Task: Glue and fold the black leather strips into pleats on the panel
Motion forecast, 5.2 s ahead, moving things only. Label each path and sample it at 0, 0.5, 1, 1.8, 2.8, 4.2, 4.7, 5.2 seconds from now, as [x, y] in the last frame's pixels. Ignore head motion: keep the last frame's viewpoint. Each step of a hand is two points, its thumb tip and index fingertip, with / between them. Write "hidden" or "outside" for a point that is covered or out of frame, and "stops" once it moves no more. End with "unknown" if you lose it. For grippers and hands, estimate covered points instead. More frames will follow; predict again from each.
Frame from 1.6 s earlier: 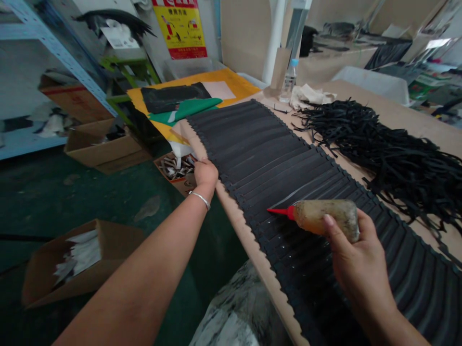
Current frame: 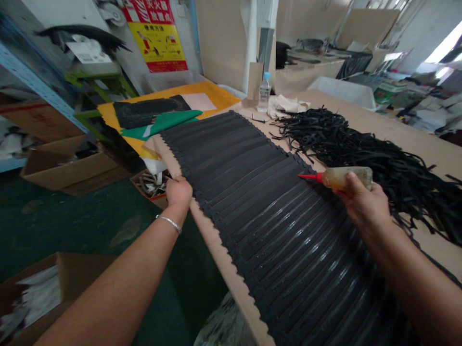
glue bottle with red nozzle: [344, 179] [327, 195] [298, 216] hidden [334, 174] [293, 220] [343, 169] hidden
right hand: [348, 173]/[353, 175] [332, 189]/[335, 188] [299, 216]/[313, 204] unknown

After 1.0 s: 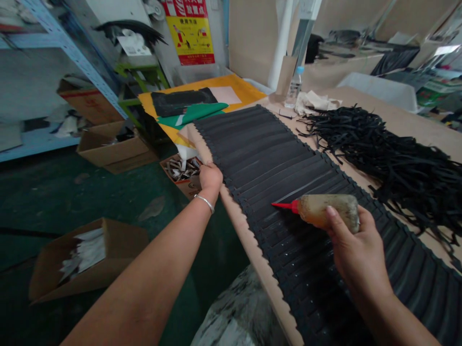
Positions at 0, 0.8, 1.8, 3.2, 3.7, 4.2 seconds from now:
glue bottle with red nozzle: [326, 210] hidden [367, 174] [325, 212] [377, 170] hidden

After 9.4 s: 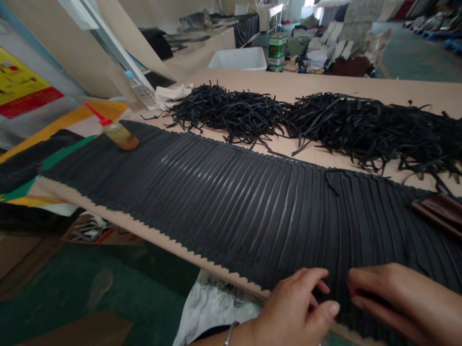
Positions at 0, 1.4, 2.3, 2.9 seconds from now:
thin black leather strip: [342, 286] [283, 266] [292, 225] [290, 226]
left hand: [327, 310]/[331, 292] [267, 306]/[280, 278] [264, 300]/[279, 275] [264, 304]/[279, 274]
right hand: [349, 311]/[360, 324] [286, 261]/[291, 268] [301, 196]/[304, 196] [298, 197]/[300, 197]

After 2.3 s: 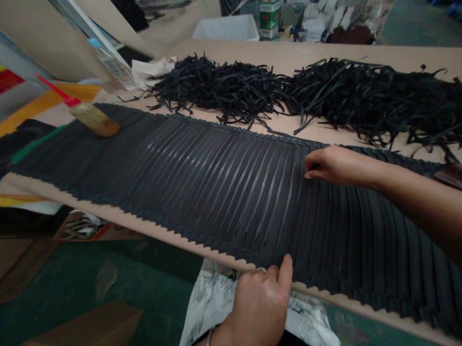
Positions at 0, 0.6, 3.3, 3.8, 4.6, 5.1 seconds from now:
thin black leather strip: hidden hidden [394, 175] [365, 280] [323, 201] [286, 248]
right hand: [307, 176]/[310, 176] [303, 178]/[305, 177] [401, 181]/[407, 191] [386, 290]/[391, 305] [296, 295]/[299, 297] [289, 248]/[293, 253]

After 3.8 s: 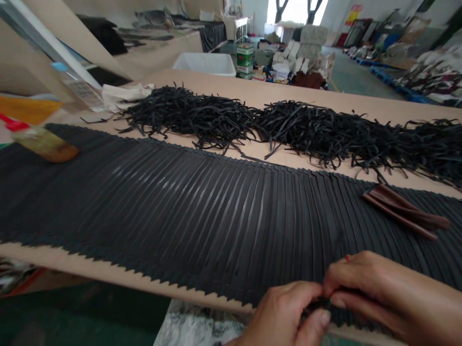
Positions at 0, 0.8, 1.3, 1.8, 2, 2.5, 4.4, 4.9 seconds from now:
thin black leather strip: [325, 300] [286, 226] [257, 278] [255, 265] [255, 263] [262, 227] [264, 223] [263, 221]
left hand: [320, 320]/[335, 301] [268, 334]/outside [250, 322]/[254, 337] [240, 329]/[253, 295] [240, 323]/[252, 289] [237, 322]/[251, 288] unknown
right hand: [336, 308]/[343, 322] [264, 329]/[269, 331] [262, 276]/[266, 280] [260, 265]/[265, 269] [259, 265]/[264, 268] [270, 201]/[272, 200] [270, 174]/[271, 175] [269, 174]/[270, 174]

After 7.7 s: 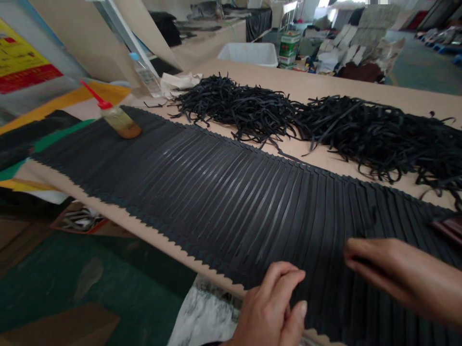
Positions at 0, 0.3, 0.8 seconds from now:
thin black leather strip: hidden [308, 316] [272, 270]
left hand: [295, 308]/[304, 284] [303, 326]/outside [258, 326]/[264, 337]

